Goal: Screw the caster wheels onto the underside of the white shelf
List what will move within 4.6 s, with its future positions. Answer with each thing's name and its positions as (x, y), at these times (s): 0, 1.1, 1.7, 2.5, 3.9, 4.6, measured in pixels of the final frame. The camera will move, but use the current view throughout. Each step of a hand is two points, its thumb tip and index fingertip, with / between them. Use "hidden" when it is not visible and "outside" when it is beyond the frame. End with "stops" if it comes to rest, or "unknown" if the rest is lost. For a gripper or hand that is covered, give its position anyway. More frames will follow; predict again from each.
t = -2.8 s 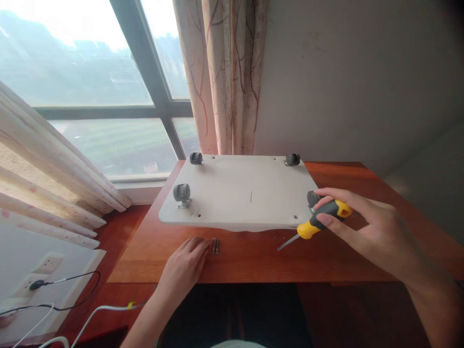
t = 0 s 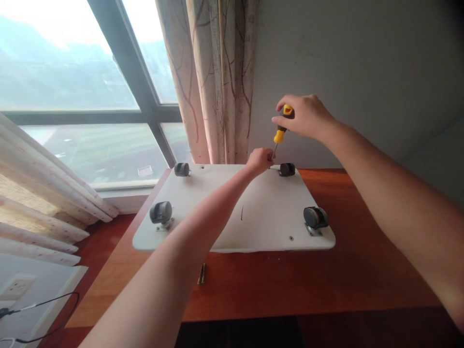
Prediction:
yellow and black screwdriver: (281, 130) (279, 138) stops
left hand: (270, 164)/(274, 160) (201, 270)/(208, 246) (200, 270)/(205, 246) (208, 281)/(218, 270) (201, 269)/(203, 244) (200, 268)/(203, 244)
right hand: (273, 121)/(274, 114) (273, 122)/(273, 117) (276, 123)/(277, 115) (277, 125)/(274, 114) (274, 125)/(281, 120) (272, 128)/(276, 120)

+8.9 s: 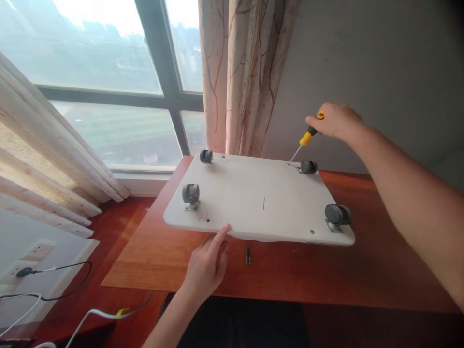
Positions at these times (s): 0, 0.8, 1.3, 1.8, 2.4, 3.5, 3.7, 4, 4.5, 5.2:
yellow and black screwdriver: (307, 136) (306, 137) (306, 135) (308, 136) (302, 135) (196, 233) (192, 233) (191, 236) (192, 246) (173, 213)
metal screw: (250, 256) (250, 256) (250, 256) (250, 256) (250, 256) (250, 256) (248, 256) (240, 248) (220, 230) (209, 220)
left hand: (221, 250)/(228, 226) (221, 250)/(228, 225) (222, 250)/(228, 226) (221, 250)/(228, 226) (221, 252)/(224, 230) (198, 246)/(181, 213) (192, 246)/(176, 215) (192, 247)/(180, 218) (192, 250)/(180, 226) unknown
right hand: (306, 122)/(315, 121) (307, 126)/(307, 117) (304, 123)/(313, 117) (307, 124)/(313, 118) (307, 114)/(310, 106) (261, 265)/(254, 269) (255, 264)/(249, 264) (257, 262)/(253, 267) (224, 232)/(220, 235) (230, 214)/(223, 210)

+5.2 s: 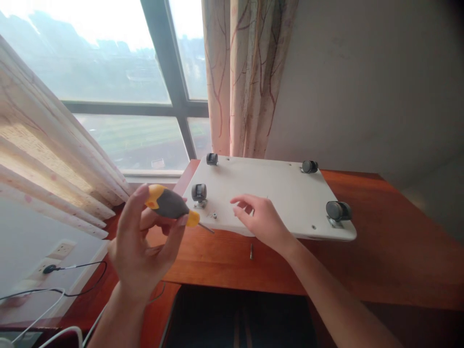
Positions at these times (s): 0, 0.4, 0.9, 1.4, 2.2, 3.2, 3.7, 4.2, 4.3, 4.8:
yellow and black screwdriver: (186, 205) (173, 180) (181, 180) stops
right hand: (235, 209)/(228, 207) (288, 251)/(282, 237) (293, 257)/(293, 238) stops

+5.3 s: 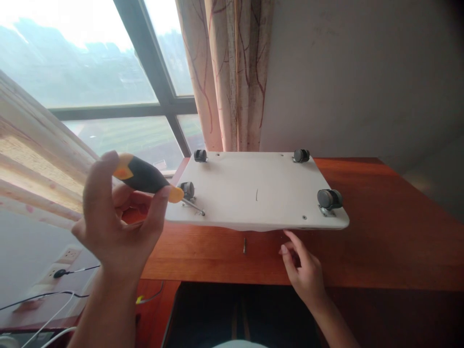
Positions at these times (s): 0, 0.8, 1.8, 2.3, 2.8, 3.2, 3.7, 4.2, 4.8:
yellow and black screwdriver: (152, 181) (181, 165) (177, 172) (176, 172) (177, 172) (176, 171) (177, 171) (179, 172) (175, 171)
left hand: (173, 196)/(112, 153) (192, 180)/(177, 132) (176, 162)/(161, 134) (183, 165)/(167, 139) (188, 165)/(162, 138) (187, 165)/(165, 138) (189, 167)/(167, 137) (181, 168)/(168, 135) (187, 167)/(157, 140)
right hand: (285, 250)/(283, 233) (287, 251)/(286, 232) (287, 241)/(295, 219) stops

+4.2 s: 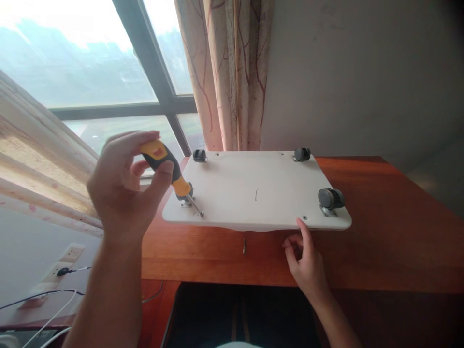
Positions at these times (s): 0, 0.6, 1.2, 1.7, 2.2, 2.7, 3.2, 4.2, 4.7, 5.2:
left hand: (174, 168)/(158, 134) (180, 167)/(146, 139) (166, 163)/(146, 134) (172, 167)/(157, 138) (184, 169)/(163, 141) (171, 167)/(155, 134) (179, 172)/(158, 137) (179, 166)/(165, 134) (174, 165)/(165, 137) (179, 169)/(168, 136)

